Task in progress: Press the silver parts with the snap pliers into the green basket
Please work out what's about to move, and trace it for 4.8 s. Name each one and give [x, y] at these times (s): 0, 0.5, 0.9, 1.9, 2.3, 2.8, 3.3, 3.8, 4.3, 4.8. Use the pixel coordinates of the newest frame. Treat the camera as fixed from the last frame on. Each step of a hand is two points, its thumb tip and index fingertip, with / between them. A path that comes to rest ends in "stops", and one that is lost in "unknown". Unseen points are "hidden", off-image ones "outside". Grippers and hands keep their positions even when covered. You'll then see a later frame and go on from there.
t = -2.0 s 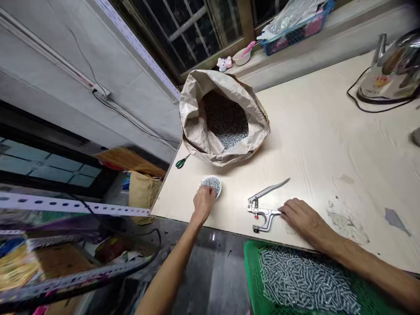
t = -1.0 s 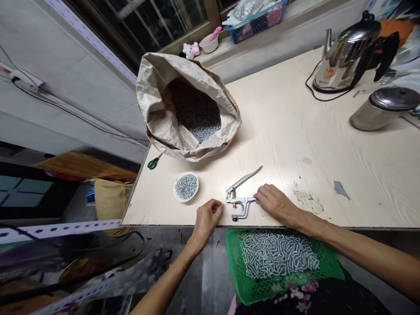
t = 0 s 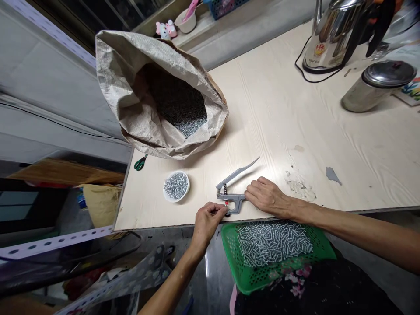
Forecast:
silver snap pliers: [234, 196] [235, 200] [237, 198] [238, 200] [239, 201] [236, 199] [238, 199] [239, 200] [253, 189] [245, 189]
left hand: [228, 207]/[226, 210] [231, 213]/[227, 217] [234, 212]/[228, 216] [233, 212]/[229, 215] [233, 212]/[228, 215] [231, 211]/[228, 215] [230, 212]/[227, 215] [227, 207]/[226, 210] [255, 192]/[253, 179] [251, 187]/[245, 174]
right hand: [248, 192]/[251, 198] [247, 194]/[250, 198] [245, 168]/[245, 171] [257, 202]/[247, 175] [253, 190]/[248, 172] [250, 172]/[250, 171] [253, 197]/[245, 173] [259, 203]/[247, 179] [258, 192]/[257, 181] [256, 190]/[249, 176]

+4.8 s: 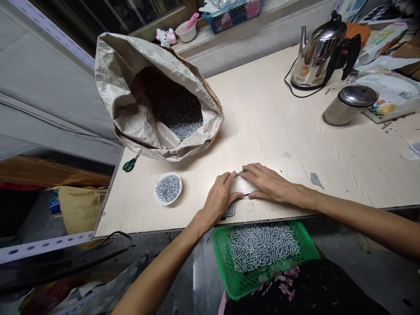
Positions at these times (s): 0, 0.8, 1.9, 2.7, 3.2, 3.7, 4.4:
silver snap pliers: [238, 192] [229, 189] [232, 167] [229, 181] [227, 183] [229, 185] [230, 195]
small silver part: hidden hidden hidden hidden [194, 188] [223, 195] [226, 209]
left hand: [243, 191]/[238, 178] [222, 204]/[226, 201] [226, 225]/[224, 213] [171, 189]/[178, 184] [194, 190]/[195, 189] [224, 195]/[223, 197] [230, 210]/[224, 216]
right hand: [248, 193]/[242, 180] [241, 184]/[241, 187] [248, 168]/[245, 168] [242, 180]/[241, 180] [242, 180]/[242, 183] [245, 181]/[240, 184] [241, 190]/[245, 193]

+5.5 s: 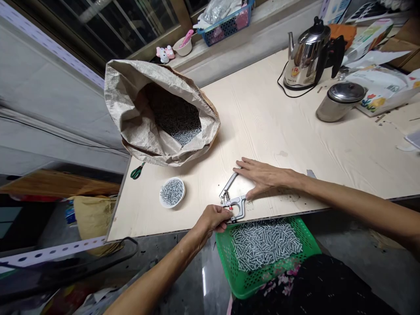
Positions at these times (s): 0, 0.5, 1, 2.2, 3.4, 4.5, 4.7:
silver snap pliers: [236, 199] [236, 199] [242, 197] [229, 197] [230, 181] [226, 197] [225, 196]
small silver part: [232, 213] [232, 213] hidden [213, 203] hidden hidden hidden
left hand: [237, 212]/[229, 219] [240, 212]/[231, 218] [242, 204]/[236, 192] [210, 203]/[212, 209] [198, 215]/[203, 207] [216, 204]/[219, 205] [218, 207]/[221, 209]
right hand: [247, 199]/[234, 171] [251, 198]/[245, 181] [257, 199]/[254, 188] [242, 193]/[243, 196] [244, 183]/[243, 184] [243, 193]/[238, 194] [243, 192]/[237, 194]

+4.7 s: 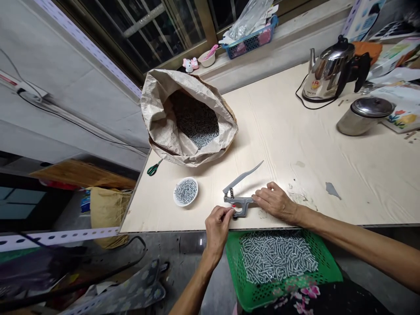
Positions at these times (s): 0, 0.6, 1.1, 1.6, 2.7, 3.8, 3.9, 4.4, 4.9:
silver snap pliers: [240, 199] [240, 201] [242, 205] [244, 205] [247, 204] [252, 201] [248, 200] [242, 205] [243, 204]
small silver part: [234, 208] [234, 211] [237, 217] [239, 217] [240, 217] hidden hidden hidden hidden
left hand: [232, 210]/[234, 212] [235, 211]/[234, 216] [241, 217]/[230, 226] [242, 217]/[234, 225] [242, 218]/[238, 226] [254, 199]/[250, 184] [244, 194]/[238, 180] [232, 214]/[233, 215] [193, 196]/[196, 196]
right hand: [258, 197]/[252, 199] [255, 197]/[255, 201] [254, 199]/[258, 203] [258, 200]/[260, 206] [262, 208]/[256, 189] [259, 198]/[252, 187] [258, 204]/[249, 192] [256, 200]/[255, 203] [257, 201]/[254, 204]

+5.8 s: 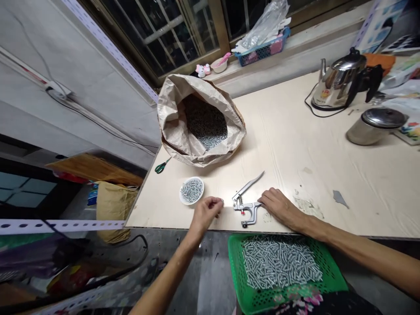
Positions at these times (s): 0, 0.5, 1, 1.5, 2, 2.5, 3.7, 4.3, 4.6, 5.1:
small silver part: [223, 204] [244, 216] [246, 219] [246, 218] [246, 219] [246, 219] hidden hidden hidden hidden
left hand: [222, 201]/[221, 202] [246, 216]/[243, 220] [248, 220]/[244, 224] [249, 221]/[243, 223] [250, 221]/[245, 223] [248, 220]/[244, 226] [270, 215]/[272, 208] [238, 209]/[234, 214] [247, 225]/[245, 224] [193, 185]/[195, 185]
right hand: [263, 203]/[260, 205] [265, 205]/[261, 207] [263, 208]/[262, 207] [260, 179]/[259, 182] [264, 208]/[258, 184] [271, 213]/[258, 192] [264, 180]/[264, 183] [266, 177]/[263, 181] [265, 180]/[263, 183] [263, 180]/[262, 184]

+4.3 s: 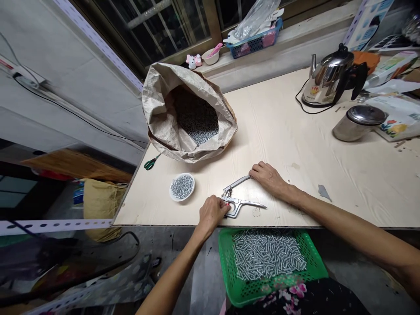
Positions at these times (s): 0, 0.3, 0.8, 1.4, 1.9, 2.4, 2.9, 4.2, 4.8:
left hand: [227, 205]/[223, 210] [235, 220]/[233, 220] [182, 182]/[185, 182] [185, 182]/[186, 184] [182, 192]/[184, 192] [179, 193]/[183, 194] [179, 189]/[180, 189] [227, 207]/[222, 210] [223, 206]/[220, 209]
right hand: [255, 174]/[252, 177] [254, 176]/[252, 179] [252, 176]/[252, 180] [252, 175]/[252, 180] [253, 176]/[252, 179] [252, 175]/[252, 180] [252, 175]/[252, 179] [245, 196]/[246, 200] [247, 196]/[246, 200]

